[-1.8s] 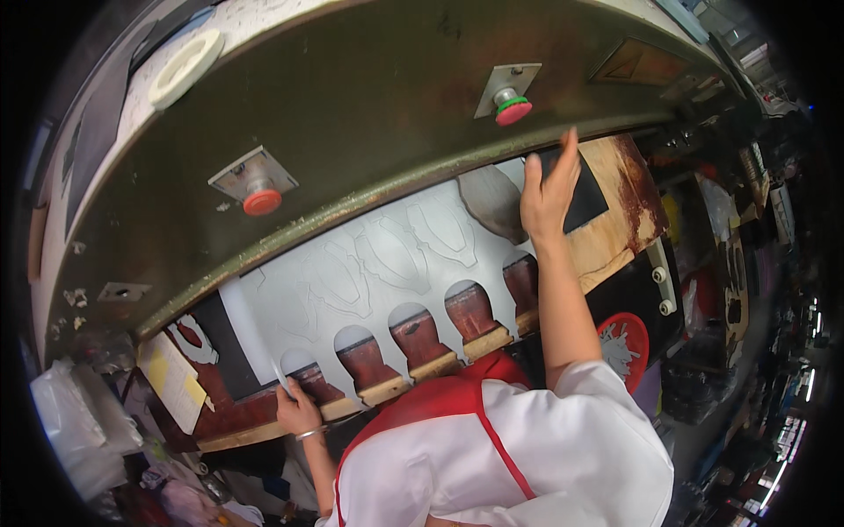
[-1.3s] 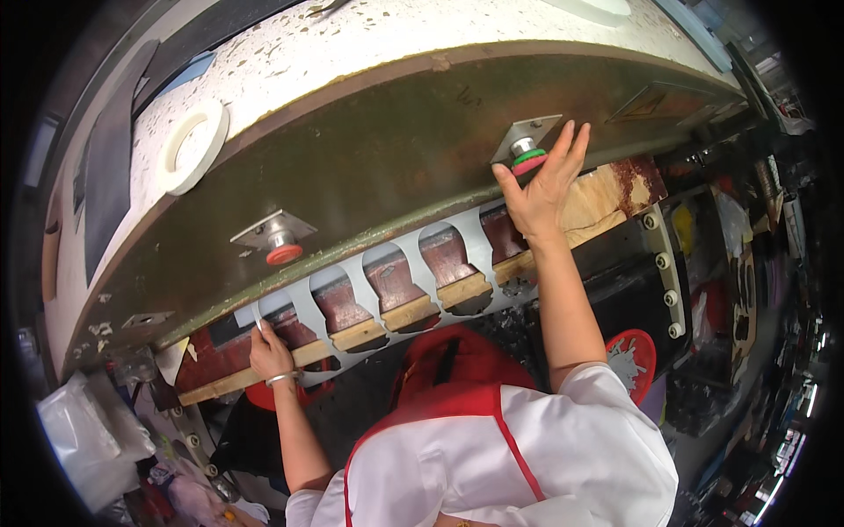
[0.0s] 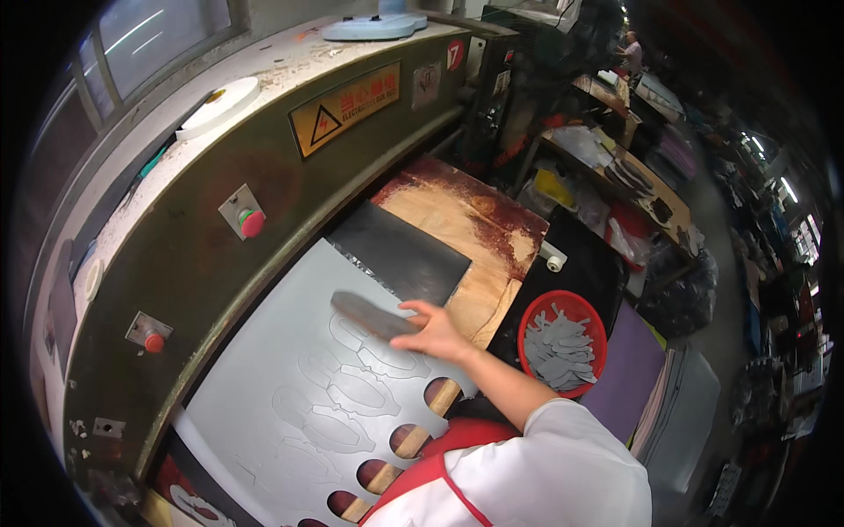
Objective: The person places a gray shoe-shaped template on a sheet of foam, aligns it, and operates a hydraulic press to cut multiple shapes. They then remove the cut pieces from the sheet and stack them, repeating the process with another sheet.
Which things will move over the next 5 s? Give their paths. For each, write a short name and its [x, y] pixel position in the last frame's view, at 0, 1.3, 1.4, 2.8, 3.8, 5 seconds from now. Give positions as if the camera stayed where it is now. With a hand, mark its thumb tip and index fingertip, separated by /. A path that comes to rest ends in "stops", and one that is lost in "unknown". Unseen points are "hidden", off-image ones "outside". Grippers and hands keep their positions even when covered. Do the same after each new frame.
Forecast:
gray shoe-shaped cutting die: [374, 316] [456, 283] stops
large gray foam sheet: [310, 389] [310, 389] [310, 389] [320, 413] [319, 401] [326, 395]
bunch of gray shoe-shaped foam cutouts: hidden [251, 349] [233, 354] [244, 365] [248, 359] [271, 385]
left hand: outside [254, 345]/[269, 332] [230, 352]/[243, 333] [197, 363]/[197, 369] [202, 355]/[206, 354] [228, 385]/[234, 374]
right hand: [396, 346]/[397, 312] [463, 343]/[455, 323] [462, 345]/[455, 322] [411, 437]/[419, 427] [413, 423]/[420, 418] [316, 372]/[325, 364]

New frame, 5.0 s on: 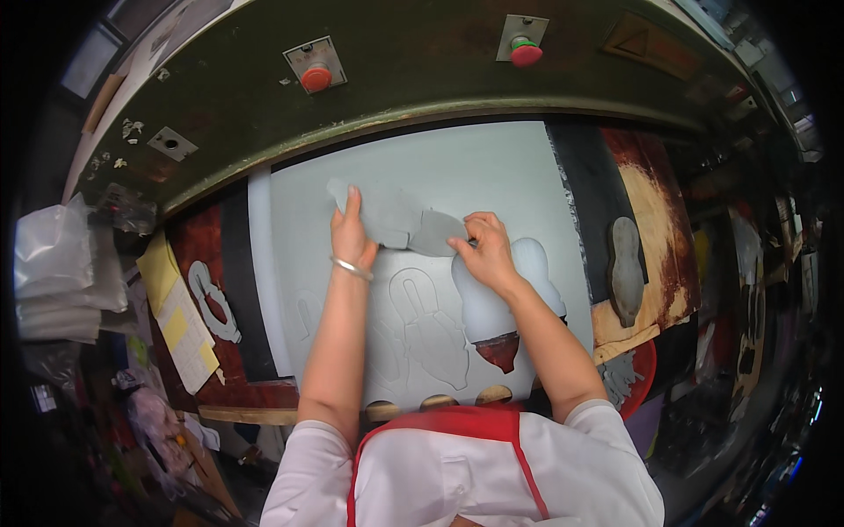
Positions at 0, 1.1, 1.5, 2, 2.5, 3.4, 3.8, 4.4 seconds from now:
large gray foam sheet: [422, 263] [422, 263] [422, 263] [422, 263] [422, 263] [422, 263] [422, 263] [441, 270]
bunch of gray shoe-shaped foam cutouts: [398, 220] [411, 206] [412, 210] [409, 219] [421, 197] [479, 220] [482, 222] [363, 242]
left hand: [352, 190]/[363, 183] [366, 191]/[368, 183] [370, 193]/[373, 189] [362, 195]/[367, 190] [377, 200]/[385, 199] [428, 189]/[418, 198] [427, 188]/[423, 198] [375, 282]/[389, 266]
right hand: [453, 240]/[467, 240] [469, 208]/[476, 226] [471, 210]/[472, 229] [456, 244]/[469, 227] [465, 205]/[480, 219] [527, 233]/[512, 226] [524, 264]/[530, 254] [484, 333]/[496, 346]

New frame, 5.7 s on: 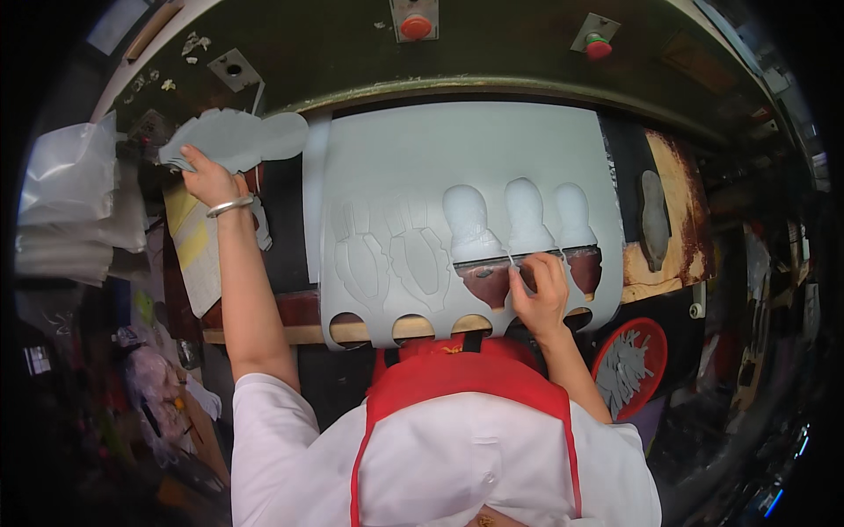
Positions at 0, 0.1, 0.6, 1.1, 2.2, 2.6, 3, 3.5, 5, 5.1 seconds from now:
large gray foam sheet: [468, 211] [465, 210] [458, 208] [465, 213] [454, 212] [426, 208] [426, 208] [438, 209] [471, 214] [476, 211]
bunch of gray shoe-shaped foam cutouts: [235, 140] [242, 147] [407, 219] [314, 139] [165, 168] [200, 215] [356, 274] [168, 212] [280, 190] [280, 190]
left hand: [197, 152]/[210, 145] [250, 168]/[251, 160] [418, 269]/[421, 233] [262, 129]/[275, 130] [136, 181]/[147, 175] [180, 223]/[180, 216] [358, 325]/[367, 307] [126, 230]/[137, 214] [309, 271]/[301, 268] [308, 283]/[300, 282]
right hand: [508, 271]/[520, 270] [481, 276]/[491, 275] [473, 244]/[466, 285] [482, 271]/[502, 289] [479, 285]/[498, 297] [388, 320]/[384, 262] [394, 321]/[389, 259] [420, 330]/[409, 294] [611, 265]/[617, 263] [611, 280]/[612, 280]

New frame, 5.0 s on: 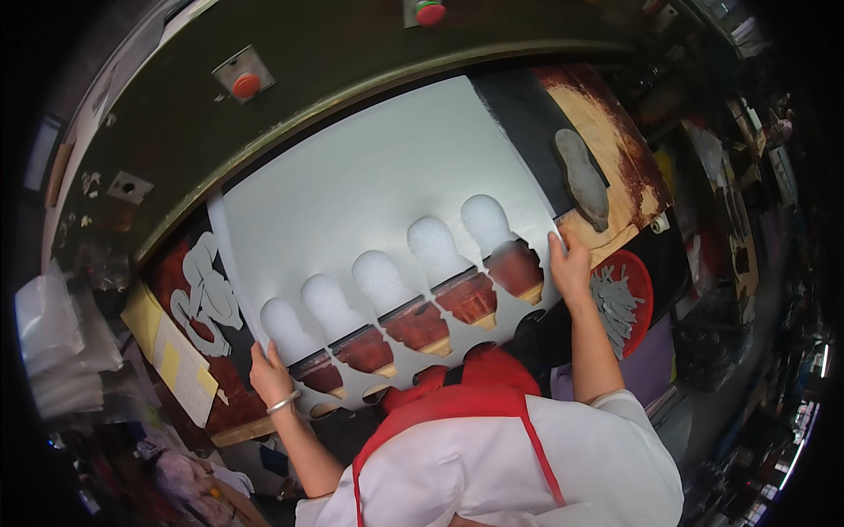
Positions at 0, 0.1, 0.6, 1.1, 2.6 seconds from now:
gray shoe-shaped cutting die: [582, 179] [582, 179] [574, 172] [575, 169] [281, 282]
large gray foam sheet: [389, 244] [392, 240] [381, 233] [376, 232] [407, 227]
worn red-brown wooden cutting board: [402, 250] [402, 250] [402, 250] [402, 250] [415, 219]
left hand: [269, 347]/[261, 345] [272, 357]/[266, 358] [248, 325]/[247, 333] [260, 313]/[262, 326] [339, 304]/[315, 298]
right hand: [550, 238]/[557, 231] [555, 252]/[558, 251] [572, 216]/[594, 177] [571, 194]/[586, 159] [678, 171]/[674, 168]

